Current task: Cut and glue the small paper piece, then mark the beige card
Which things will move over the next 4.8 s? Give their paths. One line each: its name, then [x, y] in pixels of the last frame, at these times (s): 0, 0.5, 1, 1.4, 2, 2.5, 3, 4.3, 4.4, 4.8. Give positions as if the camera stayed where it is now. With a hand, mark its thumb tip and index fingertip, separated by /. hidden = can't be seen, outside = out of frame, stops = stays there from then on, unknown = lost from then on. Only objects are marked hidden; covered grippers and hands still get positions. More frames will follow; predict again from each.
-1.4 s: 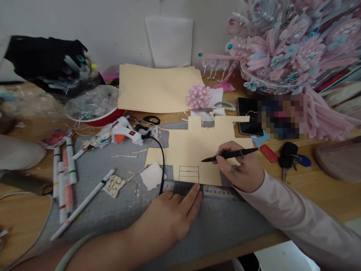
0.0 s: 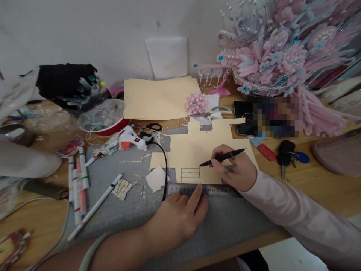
black marker pen: [222, 157] [221, 159] [220, 161] [220, 160] [220, 161] [218, 163] [217, 164] [210, 169] [212, 167] [206, 177]
right hand: [214, 161]/[213, 160] [213, 163]/[212, 162] [212, 164]/[211, 165] [212, 165]/[210, 164] [211, 165]/[210, 165] [210, 167]/[208, 166] [208, 169]/[207, 167] [203, 175]/[199, 172] [204, 172]/[200, 170] [200, 183]/[195, 179]

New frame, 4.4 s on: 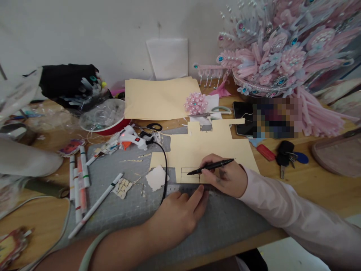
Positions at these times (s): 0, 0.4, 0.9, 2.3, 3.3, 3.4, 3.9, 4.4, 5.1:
black marker pen: [211, 166] [205, 176] [204, 177] [206, 175] [216, 170] [216, 170] [220, 162] [221, 155] [218, 158]
steel ruler: [205, 190] [204, 190] [204, 190] [204, 189] [205, 189] [205, 189] [206, 198] [208, 203] [208, 203]
left hand: [192, 207]/[206, 195] [195, 208]/[206, 195] [196, 206]/[205, 194] [194, 206]/[206, 194] [193, 207]/[206, 194] [193, 206]/[206, 194] [197, 221]/[209, 204] [186, 204]/[198, 188] [183, 168]/[183, 159]
right hand: [203, 172]/[200, 169] [200, 182]/[195, 178] [198, 183]/[193, 179] [200, 181]/[196, 178] [210, 175]/[208, 176] [209, 175]/[208, 176] [212, 165]/[210, 166] [214, 156]/[213, 160] [211, 158]/[211, 163]

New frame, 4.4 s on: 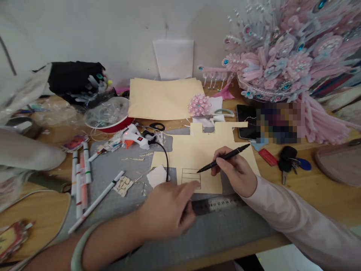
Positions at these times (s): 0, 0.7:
left hand: [186, 205]/[199, 189] [184, 169]/[185, 160]

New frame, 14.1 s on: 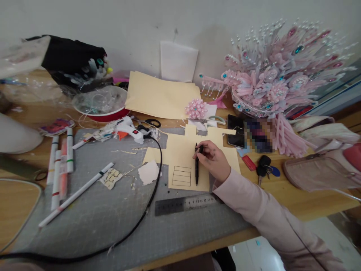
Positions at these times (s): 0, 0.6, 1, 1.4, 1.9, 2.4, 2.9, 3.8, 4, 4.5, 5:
black marker pen: [197, 166] [197, 166] [197, 166] [197, 166] [197, 166] [200, 164] [207, 154] [209, 186] [201, 188] [196, 191] [195, 191]
small black pen cap: [201, 149] [204, 146] [200, 152] [191, 161] [183, 154] [179, 159] [178, 161] [178, 162] stops
right hand: [198, 156]/[198, 149] [199, 151]/[203, 144] [195, 157]/[196, 152] [190, 165]/[188, 160] [199, 154]/[203, 149] [197, 155]/[196, 153] [201, 149]/[203, 143] [190, 178]/[185, 176] [185, 181]/[180, 178] stops

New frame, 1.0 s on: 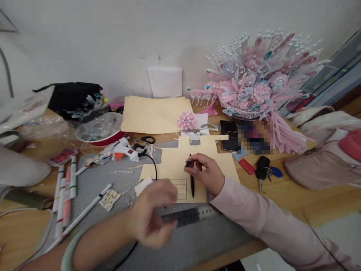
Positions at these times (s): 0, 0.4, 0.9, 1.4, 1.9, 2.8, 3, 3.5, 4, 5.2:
black marker pen: [192, 179] [192, 179] [192, 179] [194, 174] [196, 164] [200, 197] [193, 200] [190, 203] [189, 203] [190, 162]
small black pen cap: [190, 163] [182, 173] [173, 167] [170, 172] [170, 175] stops
left hand: [180, 193]/[181, 182] [181, 174]/[184, 171] [171, 167]/[173, 164] [169, 171]/[172, 169] [168, 173]/[173, 170] [169, 176]/[173, 175] [168, 178]/[173, 177] [167, 179]/[172, 180] [167, 179]/[172, 180] [169, 179]/[172, 177]
right hand: [185, 169]/[186, 164] [182, 177]/[179, 172] [192, 164]/[196, 159] [190, 165]/[189, 164] [190, 160]/[192, 153] [182, 191]/[176, 190] [177, 194]/[172, 192] [176, 195]/[172, 191] [176, 195]/[172, 191] [192, 164]/[190, 150]

